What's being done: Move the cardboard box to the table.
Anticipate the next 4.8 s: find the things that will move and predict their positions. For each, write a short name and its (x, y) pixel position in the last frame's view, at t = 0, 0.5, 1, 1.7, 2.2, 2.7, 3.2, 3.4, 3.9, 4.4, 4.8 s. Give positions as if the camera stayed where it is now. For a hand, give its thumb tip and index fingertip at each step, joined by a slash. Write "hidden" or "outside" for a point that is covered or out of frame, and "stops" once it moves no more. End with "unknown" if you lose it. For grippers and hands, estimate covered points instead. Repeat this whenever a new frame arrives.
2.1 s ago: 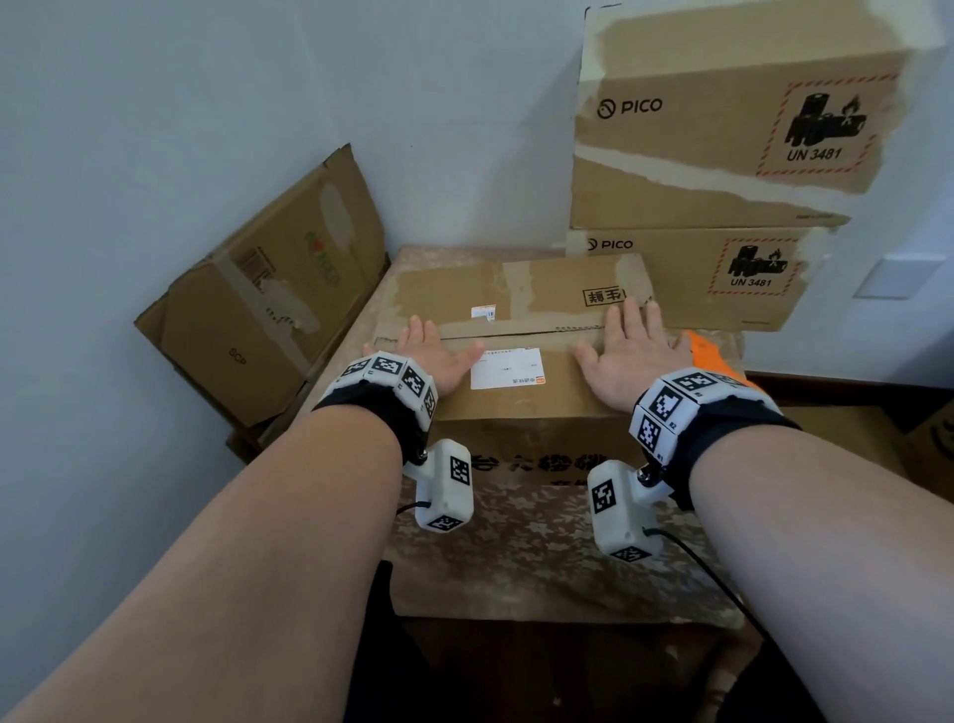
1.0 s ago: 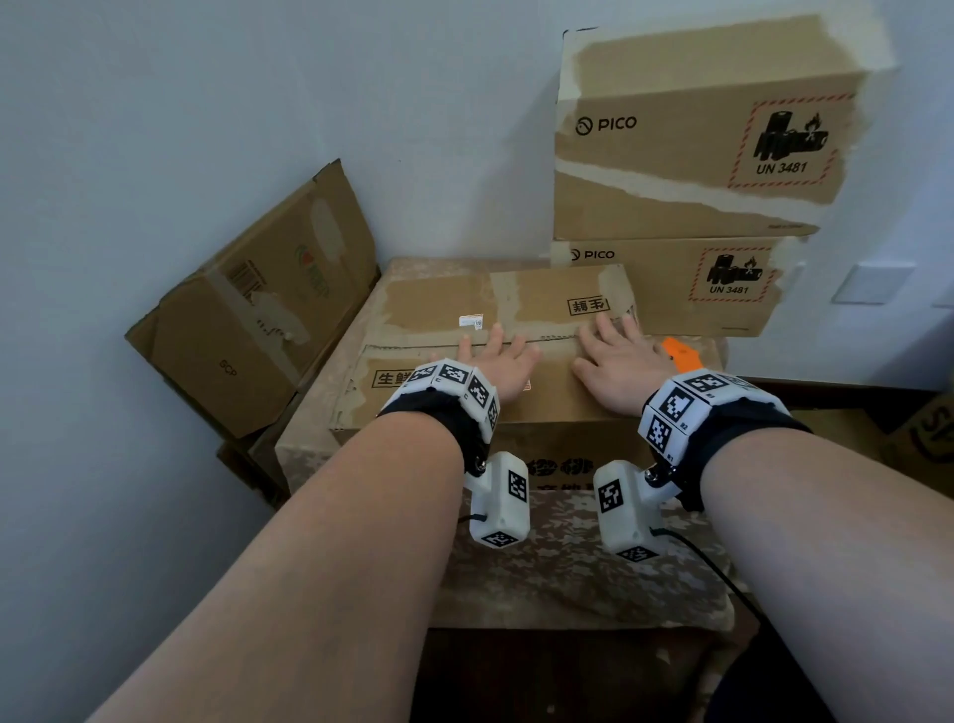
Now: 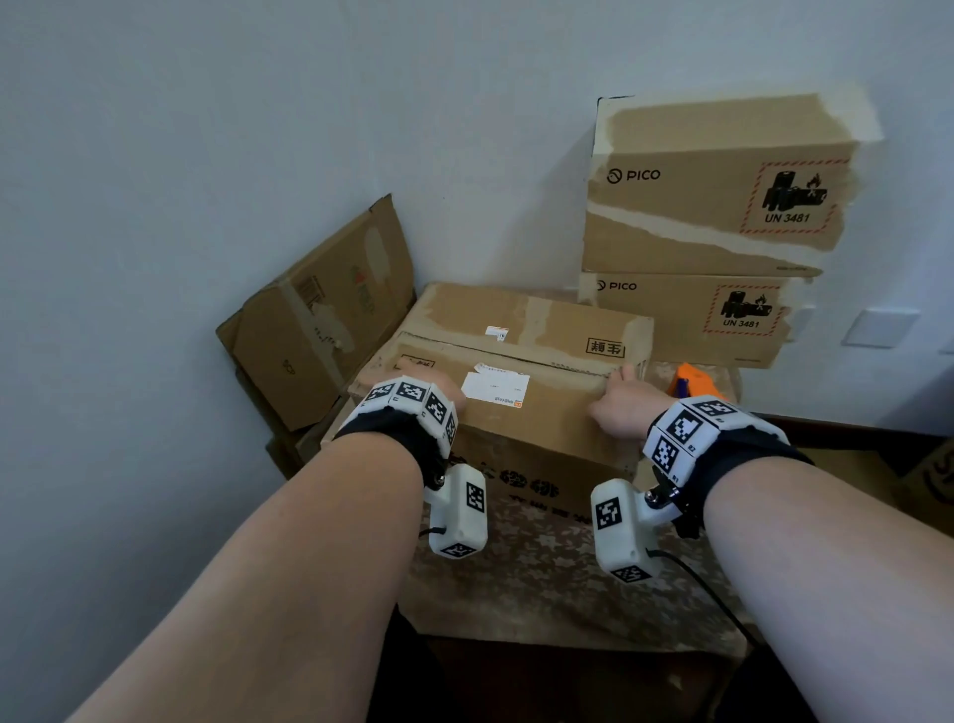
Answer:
cardboard box with white label: (513, 382) (499, 364) (495, 353) (495, 340) (496, 340) (481, 348) (462, 362) (459, 362) (450, 357) stops
orange and blue tape dispenser: (695, 383) (695, 383) (695, 383) (706, 401) (692, 409) (652, 358) (524, 325) (481, 336) (475, 358) (478, 358) (486, 350)
right hand: (601, 404)/(621, 376) (561, 394)/(548, 384) (626, 378)/(602, 366) (674, 428)/(679, 395) (688, 424)/(685, 385) (702, 330)/(696, 345) (560, 256)/(575, 311) (509, 275)/(522, 315) (506, 310)/(509, 335) (499, 307)/(502, 341) (493, 304)/(506, 331)

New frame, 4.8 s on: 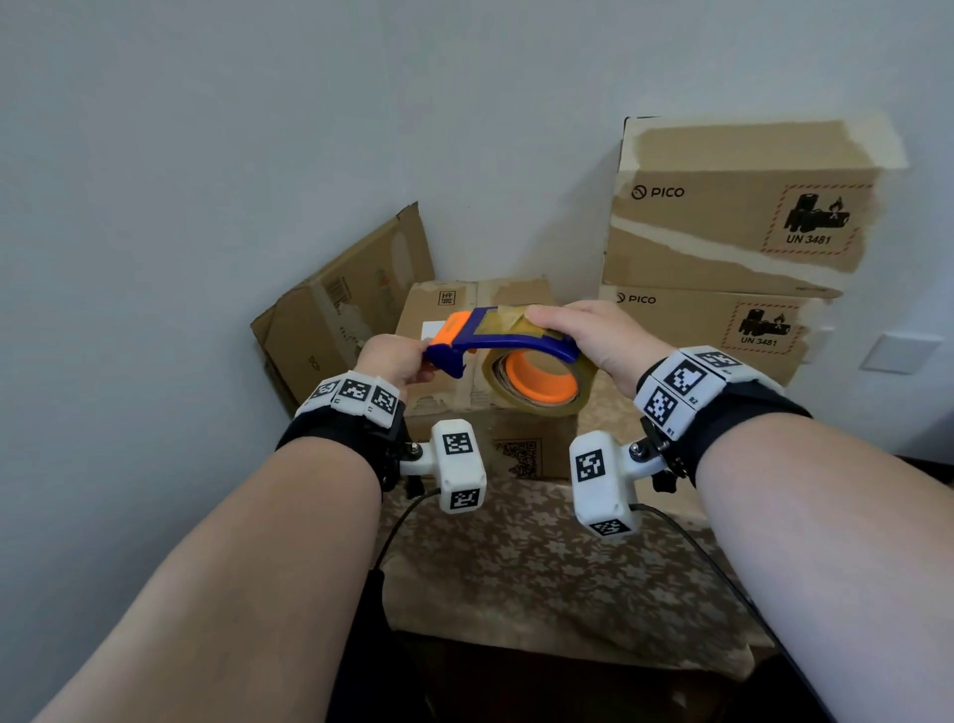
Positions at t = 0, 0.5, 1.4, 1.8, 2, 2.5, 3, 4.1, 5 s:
orange and blue tape dispenser: (516, 352) (555, 374) (511, 368) (493, 370) (496, 372) (502, 374) (500, 376) (467, 372) (470, 365)
left hand: (428, 349)/(434, 354) (379, 361)/(392, 378) (357, 370)/(368, 382) (363, 382)/(362, 401) (368, 384)/(367, 404) (374, 383)/(374, 403) (372, 387)/(375, 407) (373, 395)/(379, 416) (339, 387)/(367, 399)
right hand: (522, 309)/(532, 336) (547, 316)/(558, 347) (504, 317)/(521, 336) (482, 321)/(499, 338) (485, 321)/(502, 340) (486, 322)/(507, 342) (482, 327)/(506, 346) (421, 417)/(430, 340) (426, 442)/(412, 389)

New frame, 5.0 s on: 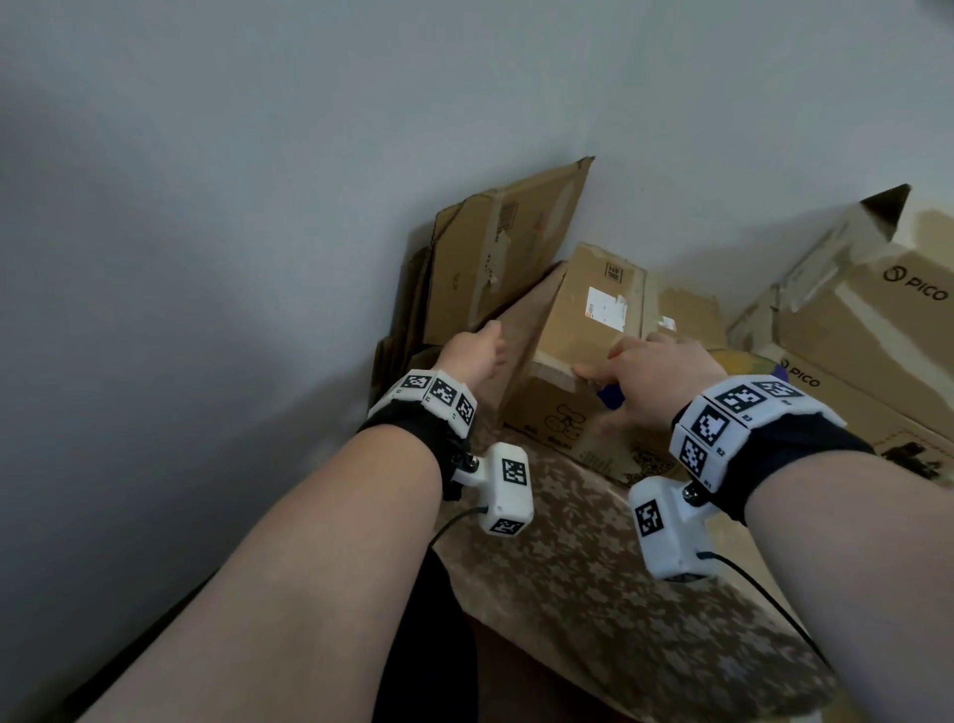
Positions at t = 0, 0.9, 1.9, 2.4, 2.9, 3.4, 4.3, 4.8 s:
cardboard box with white label: (619, 346) (622, 345) (626, 353) (625, 362) (622, 340) (618, 338) (586, 329) (588, 331)
orange and blue tape dispenser: (686, 380) (689, 381) (611, 478) (589, 477) (653, 446) (700, 423) (657, 366) (662, 369)
left hand: (499, 325)/(509, 348) (564, 404)/(549, 328) (566, 383)/(609, 348) (562, 396)/(603, 352) (606, 414)/(604, 352) (551, 367)/(592, 348) (530, 360)/(510, 326) (549, 363)/(555, 336)
right hand: (584, 432)/(572, 364) (585, 427)/(575, 367) (633, 447)/(640, 465) (589, 545)/(588, 492) (652, 476)/(669, 476) (720, 375)/(700, 421) (677, 314)/(674, 338) (684, 318)/(686, 346)

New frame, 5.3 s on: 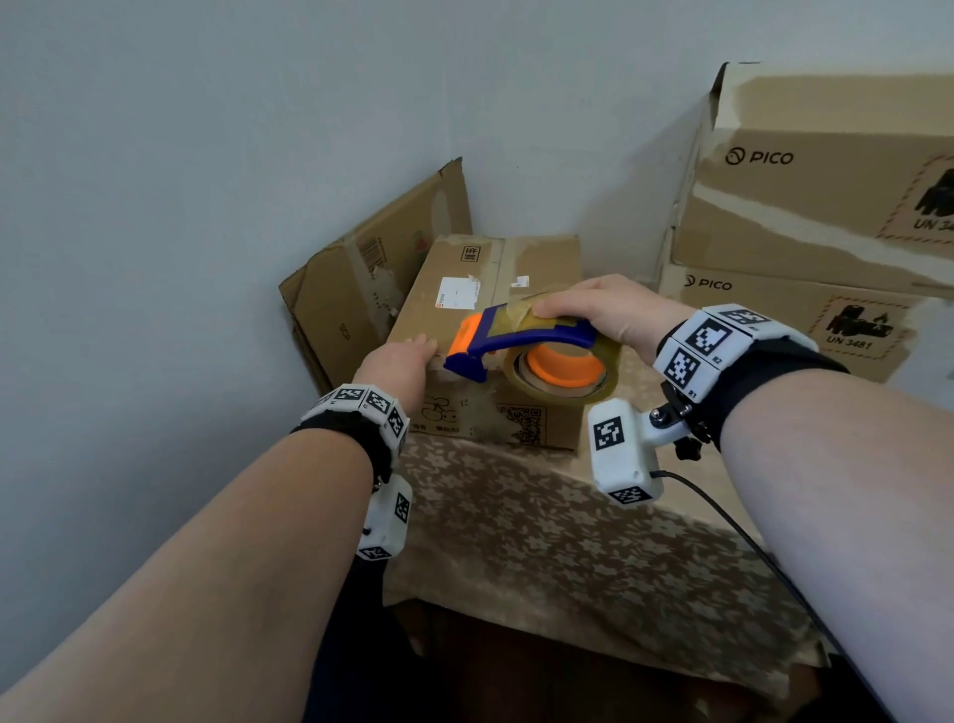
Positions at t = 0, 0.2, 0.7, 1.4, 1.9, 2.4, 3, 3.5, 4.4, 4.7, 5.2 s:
cardboard box with white label: (489, 325) (490, 324) (490, 326) (487, 326) (481, 329) (477, 328) (487, 324) (486, 325) (457, 325) (461, 327) (470, 328)
orange and blue tape dispenser: (538, 347) (576, 343) (579, 349) (574, 351) (564, 353) (562, 354) (614, 365) (603, 374) (544, 382) (559, 373) (616, 385)
left hand: (406, 387)/(432, 342) (405, 390)/(430, 343) (411, 395)/(435, 334) (477, 418)/(495, 329) (479, 421)/(494, 335) (477, 419)/(490, 333) (484, 417)/(488, 335) (524, 423)/(523, 330) (480, 425)/(477, 333) (480, 425)/(484, 339) (484, 418)/(482, 334)
right hand: (526, 304)/(540, 325) (558, 298)/(574, 321) (561, 309)/(579, 332) (553, 309)/(582, 335) (542, 310)/(562, 332) (546, 311)/(570, 336) (599, 323)/(623, 351) (598, 333)/(615, 361) (540, 344)/(555, 373) (551, 333)/(573, 354) (609, 345)/(623, 371)

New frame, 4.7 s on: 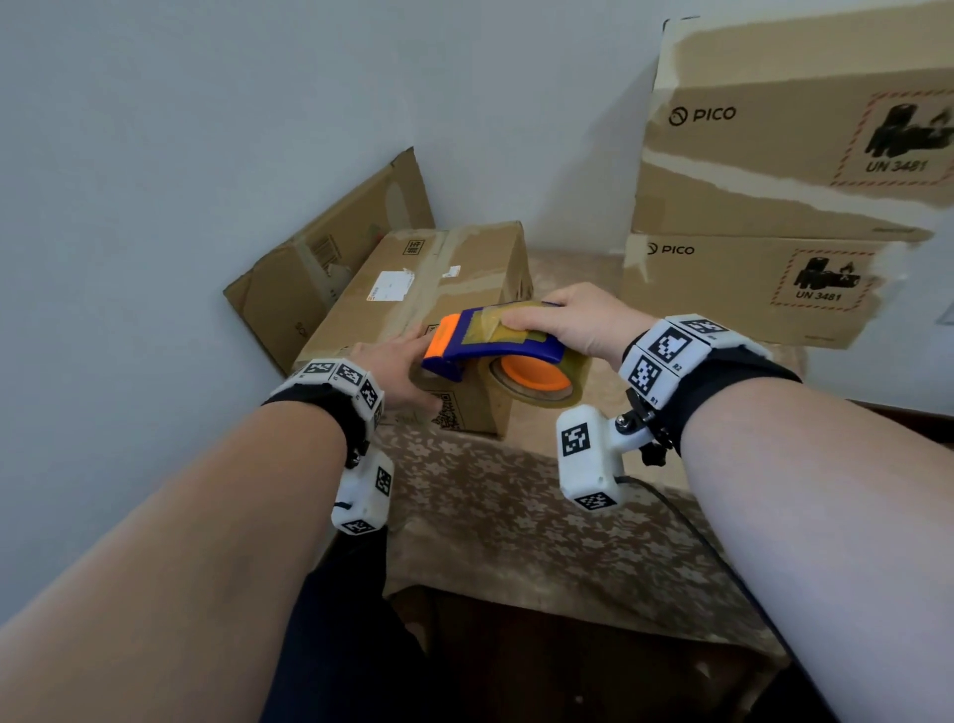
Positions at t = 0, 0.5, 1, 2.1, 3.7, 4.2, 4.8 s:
cardboard box with white label: (420, 316) (429, 316) (430, 316) (459, 314) (437, 312) (434, 310) (429, 312)
orange and blue tape dispenser: (510, 352) (605, 355) (605, 377) (734, 397) (633, 345) (653, 342) (616, 392)
left hand: (445, 410)/(446, 326) (450, 403)/(444, 321) (491, 415)/(494, 312) (524, 362)/(489, 319) (487, 360)/(489, 304) (477, 368)/(493, 301) (515, 384)/(492, 303)
right hand: (494, 313)/(526, 333) (555, 320)/(576, 345) (557, 335)/(574, 361) (597, 359)/(621, 392) (561, 321)/(583, 326) (622, 321)/(642, 339) (605, 376)/(628, 388)

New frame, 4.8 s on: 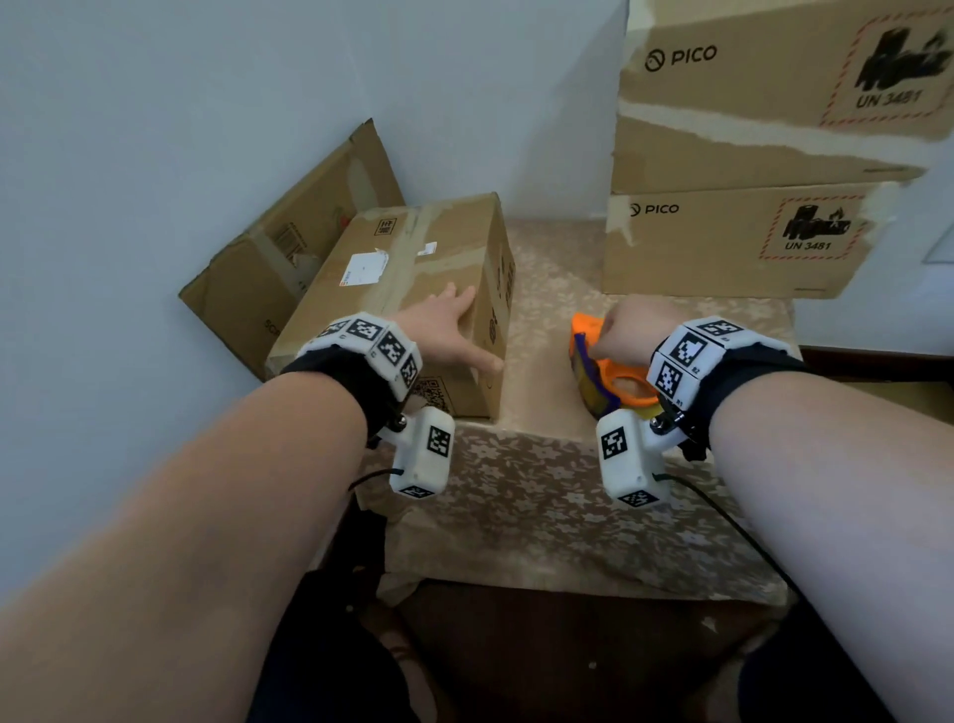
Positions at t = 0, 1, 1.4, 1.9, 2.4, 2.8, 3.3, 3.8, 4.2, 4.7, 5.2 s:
cardboard box with white label: (402, 298) (381, 300) (382, 301) (384, 301) (404, 302) (413, 297) (433, 306) stops
orange and blue tape dispenser: (611, 373) hidden hidden hidden (522, 409) stops
left hand: (501, 367)/(469, 282) (423, 347)/(432, 314) (426, 347)/(434, 313) (415, 360)/(441, 314) (453, 347)/(480, 321) (478, 340)/(498, 323) (344, 349)/(357, 336) (356, 408)/(381, 339) (368, 415)/(390, 334) (375, 418)/(390, 334) (382, 409)/(387, 334)
right hand: (595, 349)/(619, 360) (468, 366)/(453, 327) (457, 371)/(455, 323) (436, 354)/(451, 321) (482, 335)/(490, 315) (510, 322)/(520, 325) (555, 324)/(535, 327) (428, 375)/(404, 348) (375, 386)/(387, 351) (363, 377)/(395, 358) (362, 379)/(390, 359)

